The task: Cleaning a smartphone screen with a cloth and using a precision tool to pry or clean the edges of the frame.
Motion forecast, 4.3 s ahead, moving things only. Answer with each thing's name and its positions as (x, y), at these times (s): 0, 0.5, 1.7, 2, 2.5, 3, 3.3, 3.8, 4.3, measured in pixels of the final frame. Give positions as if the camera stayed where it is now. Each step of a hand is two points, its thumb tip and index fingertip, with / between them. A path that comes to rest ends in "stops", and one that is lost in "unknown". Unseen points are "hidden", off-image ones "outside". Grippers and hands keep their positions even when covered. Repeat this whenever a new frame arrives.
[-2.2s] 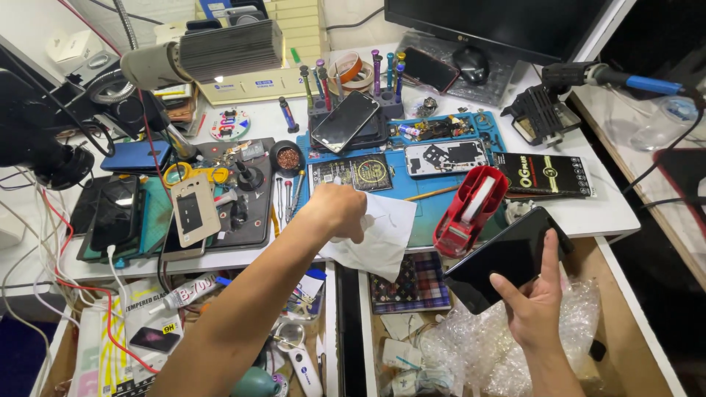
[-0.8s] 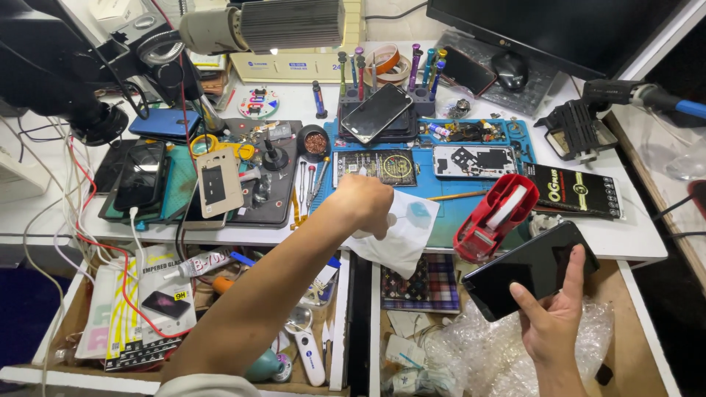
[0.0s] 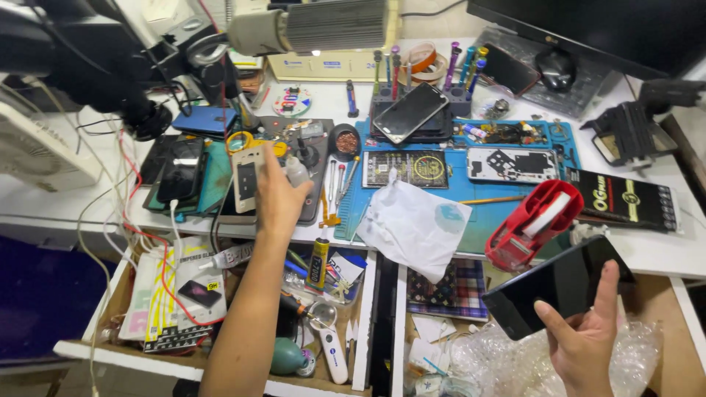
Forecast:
black smartphone: (557, 287) (550, 292) (516, 301) (501, 304) (434, 288) stops
white cleaning cloth: (413, 227) (413, 227) (408, 229) (388, 228) (335, 286) (360, 295) (378, 274) (384, 271) (389, 265)
left hand: (311, 181)/(271, 149) (443, 216)/(456, 190) (410, 195)/(423, 197) (371, 207)/(377, 203) (329, 251)/(325, 241) (361, 261)/(348, 258) (383, 237)/(391, 231) (389, 231)/(395, 224) (407, 234)/(411, 225)
right hand: (544, 309)/(612, 266) (536, 313)/(603, 268) (507, 323)/(554, 267) (493, 326)/(533, 268) (432, 308)/(445, 249) (435, 306)/(441, 253) stops

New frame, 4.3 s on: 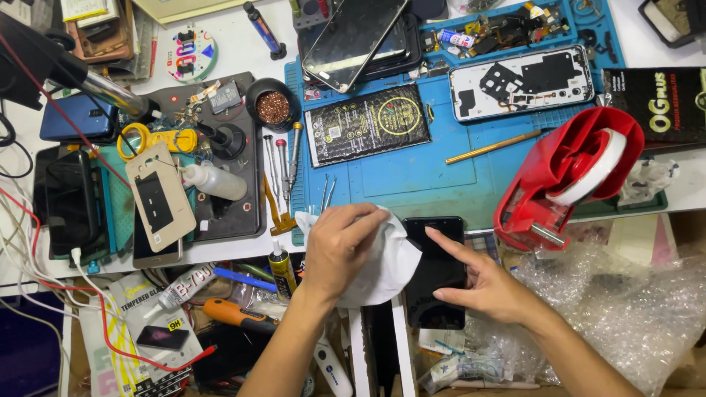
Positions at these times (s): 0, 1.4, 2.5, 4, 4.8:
white cleaning cloth: (371, 260) (387, 255) (392, 251) (394, 236) (356, 240)
left hand: (384, 225)/(387, 214) (409, 220)/(413, 211) (428, 223)/(432, 211) (451, 224)/(455, 212) (337, 212)/(341, 202)
right hand: (437, 294)/(429, 231) (439, 296)/(426, 235) (440, 297)/(424, 239) (434, 300)/(422, 256) (438, 296)/(420, 249)

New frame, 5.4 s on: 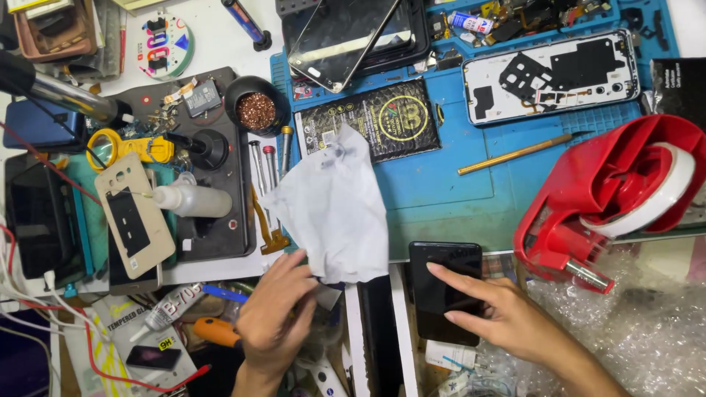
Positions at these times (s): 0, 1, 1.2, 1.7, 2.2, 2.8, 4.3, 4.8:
black smartphone: (446, 293) (455, 307) (461, 308) (470, 312) (470, 311) (469, 308) (463, 305) (455, 288)
white cleaning cloth: (333, 210) (333, 210) (333, 210) (333, 210) (333, 210) (333, 210) (332, 221) (289, 346)
translucent squeeze bottle with needle tip: (194, 201) (246, 243) (329, 297) (341, 280) (324, 291) (194, 210) (198, 217) (198, 217)
left hand: (313, 286)/(313, 284) (274, 256)/(254, 224) (336, 330)/(317, 298) (350, 317)/(316, 280) (337, 328)/(304, 306) (221, 215)/(177, 194) (381, 247)/(380, 244) (266, 316)/(270, 305)
right hand: (450, 319)/(432, 267) (457, 329)/(441, 260) (463, 331)/(446, 259) (470, 336)/(454, 261) (473, 334)/(457, 260) (470, 331)/(455, 256) (465, 329)/(450, 260) (459, 313)/(443, 264)

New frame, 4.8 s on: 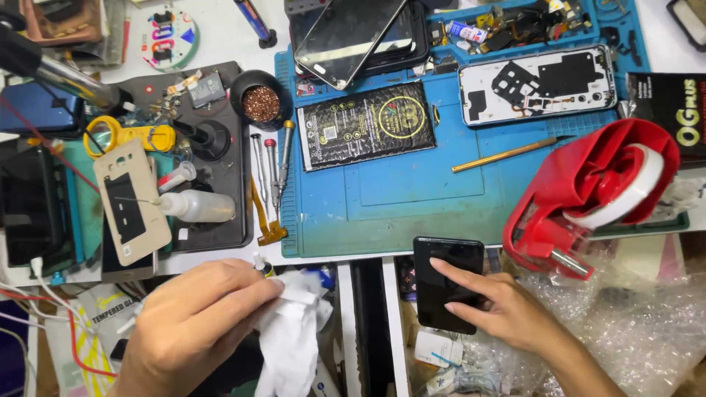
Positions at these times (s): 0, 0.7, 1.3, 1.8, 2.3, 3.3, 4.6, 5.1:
white cleaning cloth: (290, 331) (304, 251) (381, 237) (376, 247) (395, 246) (397, 250) (390, 230) (391, 226)
left hand: (271, 298)/(275, 288) (298, 238)/(284, 225) (375, 233)/(360, 250) (415, 244)/(416, 234) (425, 242)/(426, 227) (434, 237)/(424, 241) (445, 238)/(455, 226) (454, 238)/(466, 225)

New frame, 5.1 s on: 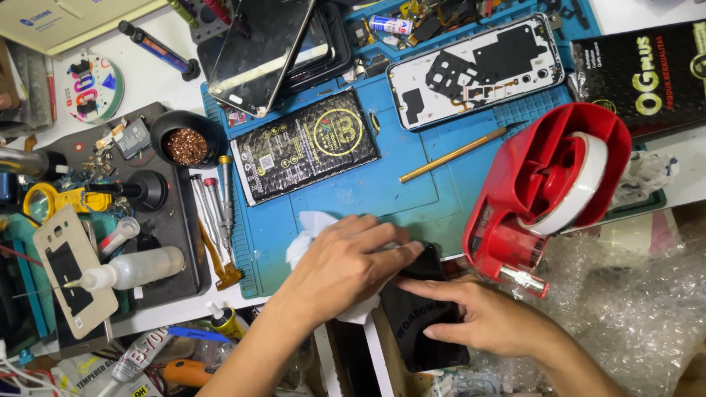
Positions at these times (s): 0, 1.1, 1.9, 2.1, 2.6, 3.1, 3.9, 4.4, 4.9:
black smartphone: (425, 309) (425, 310) (420, 306) (420, 307) (420, 302) (423, 299) (421, 293) (422, 299) (422, 306)
white cleaning cloth: (331, 262) (342, 259) (293, 263) (316, 260) (288, 261) (287, 293) (288, 271) (299, 264) (316, 314)
left hand: (405, 261)/(415, 245) (417, 257)/(426, 245) (371, 264)/(373, 255) (392, 260)/(391, 250) (366, 264)/(363, 260) (308, 282)/(311, 269) (365, 269)/(364, 265) (378, 270)/(375, 264) (284, 315)/(293, 295)
right hand: (427, 335)/(399, 284) (428, 334)/(400, 287) (428, 333)/(394, 280) (428, 332)/(402, 284) (425, 330)/(402, 285) (433, 330)/(403, 290) (420, 321)/(395, 295) (425, 324)/(406, 296) (424, 334)/(407, 302)

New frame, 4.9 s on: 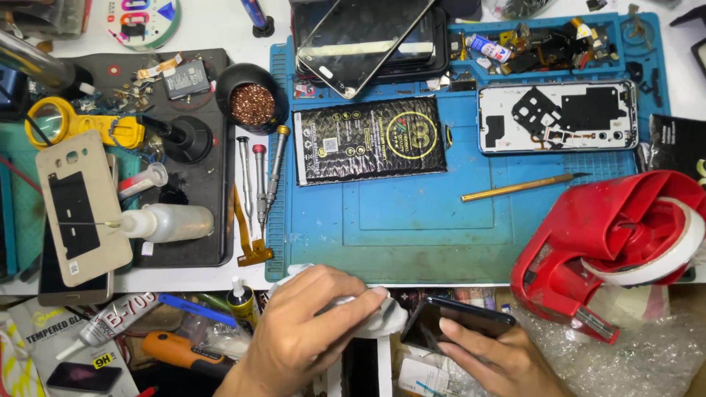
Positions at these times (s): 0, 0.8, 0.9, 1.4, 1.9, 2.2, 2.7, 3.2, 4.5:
black smartphone: (455, 325) (485, 344) (483, 345) (482, 366) (483, 367) (485, 368) (484, 367) outside outside
white cleaning cloth: (370, 314) (405, 381) (390, 379) (397, 367) (333, 347) (338, 345) (354, 313) (294, 308) (294, 308)
left hand: (366, 310)/(378, 291) (387, 366)/(393, 343) (373, 362)/(378, 346) outside/(433, 384) outside outside (391, 259)/(416, 237) (635, 316)/(584, 319) (587, 334)/(573, 351)
right hand: (446, 353)/(445, 319) (458, 368)/(469, 349) (460, 367)/(470, 353) (469, 385)/(470, 378) (473, 392)/(461, 385) (462, 390)/outside outside/(484, 333) outside outside

